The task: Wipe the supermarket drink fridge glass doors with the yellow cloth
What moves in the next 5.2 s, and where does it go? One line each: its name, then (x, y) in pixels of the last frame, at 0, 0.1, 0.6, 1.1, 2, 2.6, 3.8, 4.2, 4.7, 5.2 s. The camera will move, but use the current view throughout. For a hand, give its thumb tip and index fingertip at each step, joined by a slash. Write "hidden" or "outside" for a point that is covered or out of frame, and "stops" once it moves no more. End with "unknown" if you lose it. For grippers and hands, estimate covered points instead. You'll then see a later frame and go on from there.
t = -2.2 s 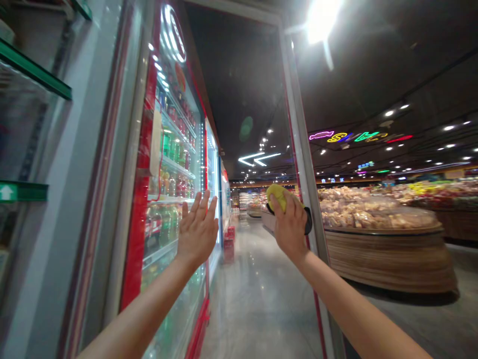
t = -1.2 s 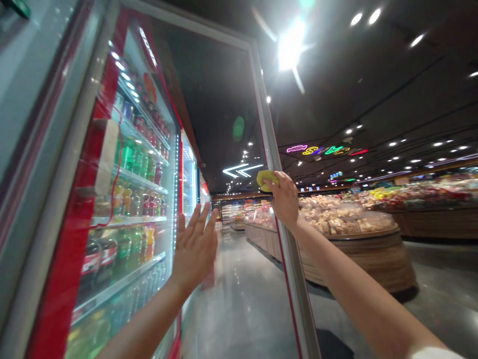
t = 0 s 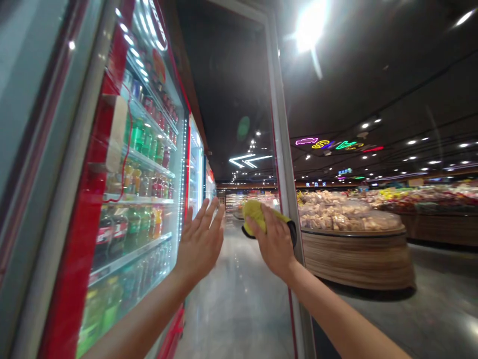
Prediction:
left hand: (221, 228)/(227, 204) (218, 232)/(225, 206) (203, 245)/(208, 218) (195, 254)/(199, 226) (166, 272)/(165, 242) (135, 283)/(134, 254) (11, 335)/(0, 290) outside outside outside
right hand: (260, 226)/(247, 214) (264, 230)/(250, 221) (258, 252)/(244, 240) (269, 251)/(257, 232) (224, 266)/(210, 250) (221, 201)/(218, 180) (105, 273)/(76, 268) (73, 207)/(33, 189) (57, 278)/(8, 279) (76, 232)/(37, 220)

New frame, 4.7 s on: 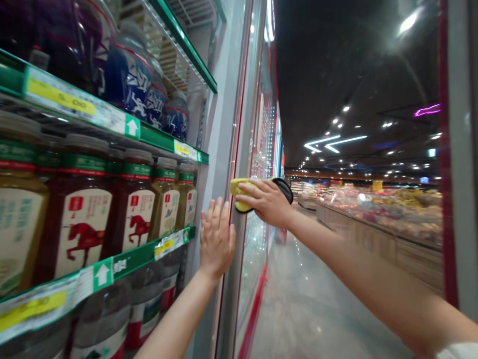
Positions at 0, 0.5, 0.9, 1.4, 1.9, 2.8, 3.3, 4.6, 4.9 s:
left hand: (230, 226)/(228, 202) (232, 223)/(229, 200) (234, 234)/(234, 211) (245, 233)/(245, 211) (266, 232)/(268, 210) (302, 235)/(311, 213) (325, 237)/(341, 217) (397, 247)/(424, 225) (381, 265)/(407, 247)
right hand: (252, 206)/(236, 200) (256, 182)/(242, 171) (259, 233)/(246, 227) (265, 255)/(254, 251) (298, 248)/(284, 243) (339, 253)/(321, 238) (394, 250)/(371, 230) (447, 229)/(435, 208) (446, 309)/(416, 286)

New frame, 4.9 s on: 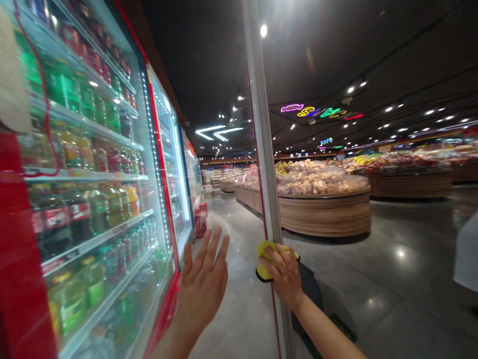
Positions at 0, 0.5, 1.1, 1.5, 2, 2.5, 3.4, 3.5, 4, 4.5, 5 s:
left hand: (223, 261)/(231, 238) (202, 283)/(200, 257) (157, 309)/(149, 281) (139, 321)/(127, 295) outside/(60, 335) outside/(47, 354) outside outside outside outside outside
right hand: (274, 264)/(257, 258) (256, 263)/(242, 242) (239, 244)/(231, 223) (233, 244)/(225, 220) (205, 254)/(194, 232) (177, 265)/(180, 238) (144, 282)/(119, 268) (104, 307)/(67, 300) outside outside outside

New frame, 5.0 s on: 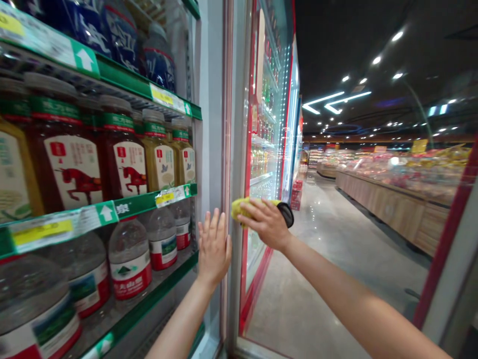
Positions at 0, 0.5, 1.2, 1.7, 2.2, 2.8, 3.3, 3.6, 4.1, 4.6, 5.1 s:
left hand: (228, 235)/(225, 213) (235, 237)/(233, 214) (260, 234)/(259, 211) (289, 231)/(293, 209) (324, 233)/(333, 210) (345, 241)/(356, 218) (346, 241)/(350, 219) (350, 240)/(349, 216) (353, 236)/(369, 220) (350, 245)/(366, 229) (342, 276)/(353, 262)
right hand: (248, 220)/(238, 217) (254, 252)/(246, 248) (299, 208)/(288, 198) (335, 211)/(322, 202) (376, 189)/(358, 177) (409, 228)/(385, 214) (408, 226)/(403, 204) (464, 236)/(447, 210) outside (442, 225)/(435, 214) (418, 237)/(423, 222)

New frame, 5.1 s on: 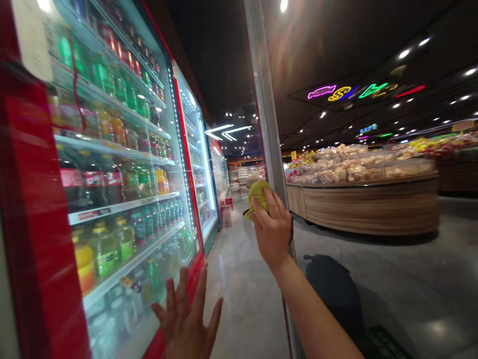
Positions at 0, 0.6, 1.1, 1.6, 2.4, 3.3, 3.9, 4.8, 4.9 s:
left hand: (212, 298)/(203, 274) (218, 306)/(200, 279) (195, 316)/(166, 295) unknown
right hand: (254, 215)/(249, 199) (237, 247)/(233, 229) (228, 283)/(211, 269) (209, 298)/(187, 290) (167, 283)/(147, 266) (117, 246)/(83, 229) outside (27, 294)/outside (23, 343)/outside

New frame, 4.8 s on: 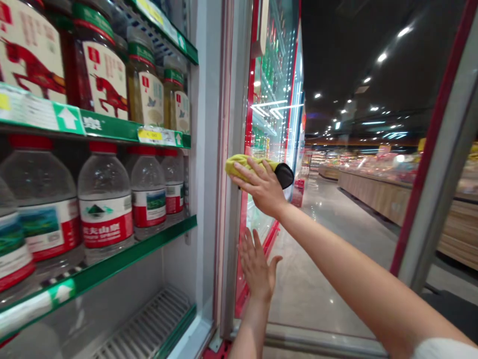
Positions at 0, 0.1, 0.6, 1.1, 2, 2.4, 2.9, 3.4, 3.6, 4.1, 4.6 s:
left hand: (276, 250)/(255, 233) (280, 253)/(250, 236) (274, 250)/(243, 239) (275, 247)/(252, 230) (304, 255)/(300, 227) (321, 260)/(321, 232) (328, 264)/(343, 242) (334, 264)/(343, 243) (335, 268)/(342, 243) (332, 268)/(339, 242) (319, 267)/(321, 245)
right hand: (249, 186)/(230, 179) (248, 209)/(230, 207) (256, 242)/(244, 241) (283, 249)/(269, 246) (366, 241)/(360, 219) (386, 237)/(382, 212) (432, 225)/(410, 206) (443, 190)/(430, 167) (412, 267)/(409, 241) (377, 272)/(368, 249) (377, 273)/(374, 253)

